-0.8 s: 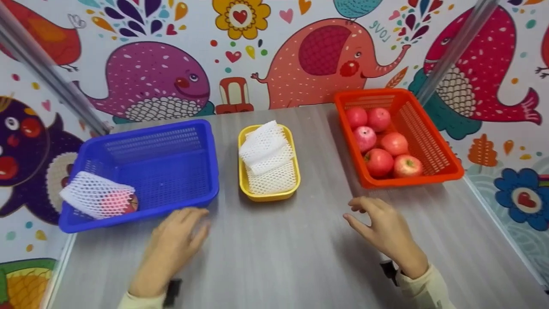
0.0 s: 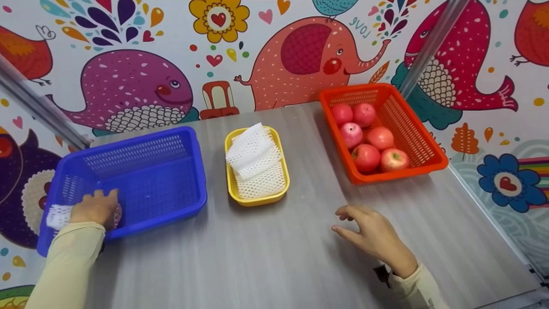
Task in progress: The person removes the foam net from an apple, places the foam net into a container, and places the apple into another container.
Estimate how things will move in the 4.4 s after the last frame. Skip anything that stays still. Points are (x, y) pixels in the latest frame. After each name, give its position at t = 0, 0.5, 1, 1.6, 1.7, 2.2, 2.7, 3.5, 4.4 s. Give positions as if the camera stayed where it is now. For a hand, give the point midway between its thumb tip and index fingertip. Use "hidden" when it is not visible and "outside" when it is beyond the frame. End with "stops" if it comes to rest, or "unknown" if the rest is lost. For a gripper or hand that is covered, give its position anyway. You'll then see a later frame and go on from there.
red apple: (110, 214) (120, 195) (201, 208) (252, 241) (256, 242) (287, 247) (298, 242) (308, 239) (309, 238)
white foam net: (75, 215) (79, 209) (183, 218) (238, 250) (243, 251) (274, 257) (273, 245) (257, 137) (250, 146)
left hand: (110, 207) (124, 204) (207, 206) (256, 242) (260, 242) (289, 251) (281, 241) (254, 138) (259, 176)
right hand: (334, 226) (332, 228) (322, 229) (316, 233) (311, 235) (285, 246) (296, 240) (307, 240) (308, 238)

